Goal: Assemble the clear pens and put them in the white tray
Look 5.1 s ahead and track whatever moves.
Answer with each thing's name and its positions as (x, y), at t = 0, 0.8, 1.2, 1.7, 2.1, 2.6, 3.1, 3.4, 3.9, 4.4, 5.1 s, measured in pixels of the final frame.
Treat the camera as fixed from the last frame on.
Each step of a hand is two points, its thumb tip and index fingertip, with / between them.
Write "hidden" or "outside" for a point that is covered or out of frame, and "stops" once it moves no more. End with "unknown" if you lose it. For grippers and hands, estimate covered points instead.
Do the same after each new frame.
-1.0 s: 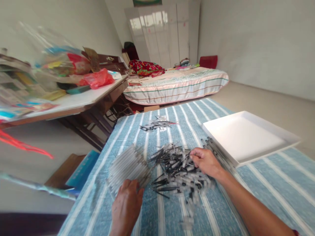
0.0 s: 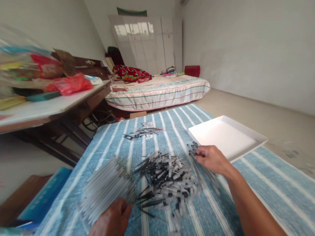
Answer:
clear pen: (206, 167) (172, 191) (167, 197) (167, 197) (165, 197) (166, 197) (165, 197) (166, 198) (166, 198) (149, 202) (146, 189)
small pen tip: hidden hidden hidden hidden hidden hidden hidden hidden (172, 173) (185, 158) (177, 162)
right hand: (197, 158)/(200, 161) (173, 174)/(185, 183) (172, 184)/(176, 187) (172, 182)/(181, 188) (171, 180)/(176, 184) (171, 181)/(175, 184) (171, 179)/(173, 182) (171, 181)/(173, 181) (173, 176)/(173, 175) (182, 159)/(186, 163) (175, 163)/(178, 169)

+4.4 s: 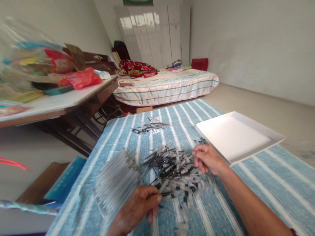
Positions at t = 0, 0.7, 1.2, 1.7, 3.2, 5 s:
clear pen: (158, 192) (155, 180) (154, 177) (77, 186) hidden hidden
clear pen: hidden hidden hidden hidden (212, 162) (177, 186)
thin pen ink refill: hidden hidden (165, 187) (163, 193) hidden hidden
small pen tip: (193, 153) (185, 156) hidden hidden hidden hidden
left hand: (166, 194)/(161, 210) (155, 174)/(156, 176) (155, 172)/(157, 175) (94, 175)/(99, 181) (171, 175)/(170, 184) unknown
right hand: (190, 154)/(194, 158) (184, 156)/(185, 163) (166, 187)/(171, 200) (173, 187)/(181, 197) (208, 159)/(212, 161) (185, 174)/(186, 178)

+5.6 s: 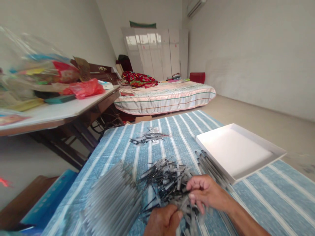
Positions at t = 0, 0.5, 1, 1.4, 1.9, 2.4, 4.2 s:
right hand: (188, 194)/(189, 195) (188, 191)/(192, 197) (188, 193)/(188, 194) (188, 193)/(187, 193) (188, 190)/(191, 196) (187, 185)/(186, 185) outside

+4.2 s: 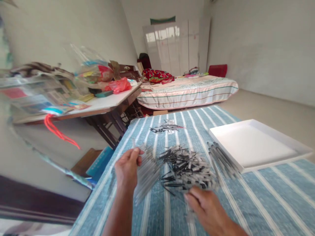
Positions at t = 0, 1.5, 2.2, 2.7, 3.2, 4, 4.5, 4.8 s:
clear pen: hidden (178, 177) (162, 169) (173, 177) (185, 180) (184, 184) stops
right hand: (185, 194)/(190, 205) (180, 181)/(185, 187) (172, 188)/(176, 200) (190, 158)/(192, 157) (188, 168)/(192, 175) (188, 174)/(192, 178) (190, 176)/(191, 177) (191, 177)/(193, 177)

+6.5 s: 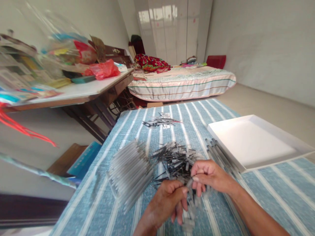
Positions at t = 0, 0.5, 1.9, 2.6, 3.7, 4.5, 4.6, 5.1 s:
clear pen: (183, 193) (183, 191) (138, 174) hidden hidden hidden hidden hidden
clear pen: hidden hidden (224, 163) (221, 163) (101, 165) (180, 187) (180, 188) (181, 190)
small pen tip: (193, 178) (197, 171) hidden hidden hidden hidden hidden hidden
left hand: (189, 188)/(187, 203) (188, 184)/(188, 200) (140, 179)/(138, 177) (187, 179)/(188, 186) (111, 153)/(118, 157) (186, 186)/(188, 196) (186, 187)/(188, 196) (187, 189)/(185, 194)
right hand: (193, 178)/(194, 179) (198, 172)/(197, 172) (215, 149)/(215, 153) (214, 156)/(214, 159) (175, 207)/(185, 216) (182, 172)/(193, 185) (185, 176)/(190, 186) (186, 179)/(191, 186)

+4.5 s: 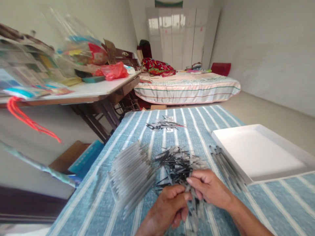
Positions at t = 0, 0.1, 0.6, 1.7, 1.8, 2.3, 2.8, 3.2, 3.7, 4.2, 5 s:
clear pen: (184, 195) (185, 195) (186, 197) (186, 199) (187, 199) (186, 199) (158, 188) (138, 166) hidden hidden hidden
clear pen: hidden hidden hidden hidden hidden hidden hidden hidden (222, 165) (219, 169) (170, 174)
small pen tip: hidden hidden hidden hidden hidden (194, 187) (206, 165) (201, 160) hidden hidden hidden
left hand: (190, 194)/(193, 205) (190, 195)/(193, 205) (192, 197)/(189, 202) (192, 196)/(192, 202) (192, 196)/(192, 202) (192, 195)/(191, 202) (163, 186)/(161, 193) (138, 168)/(139, 165) (155, 167)/(153, 168) (188, 184)/(188, 186) (171, 166)/(172, 164)
right hand: (187, 179)/(197, 193) (190, 183)/(195, 194) (191, 187)/(195, 194) (191, 187)/(195, 191) (191, 184)/(197, 192) (194, 187)/(194, 189) (205, 164)/(206, 167) (201, 158)/(199, 158) (218, 161)/(218, 164) (210, 165)/(211, 170) (178, 194)/(182, 207)

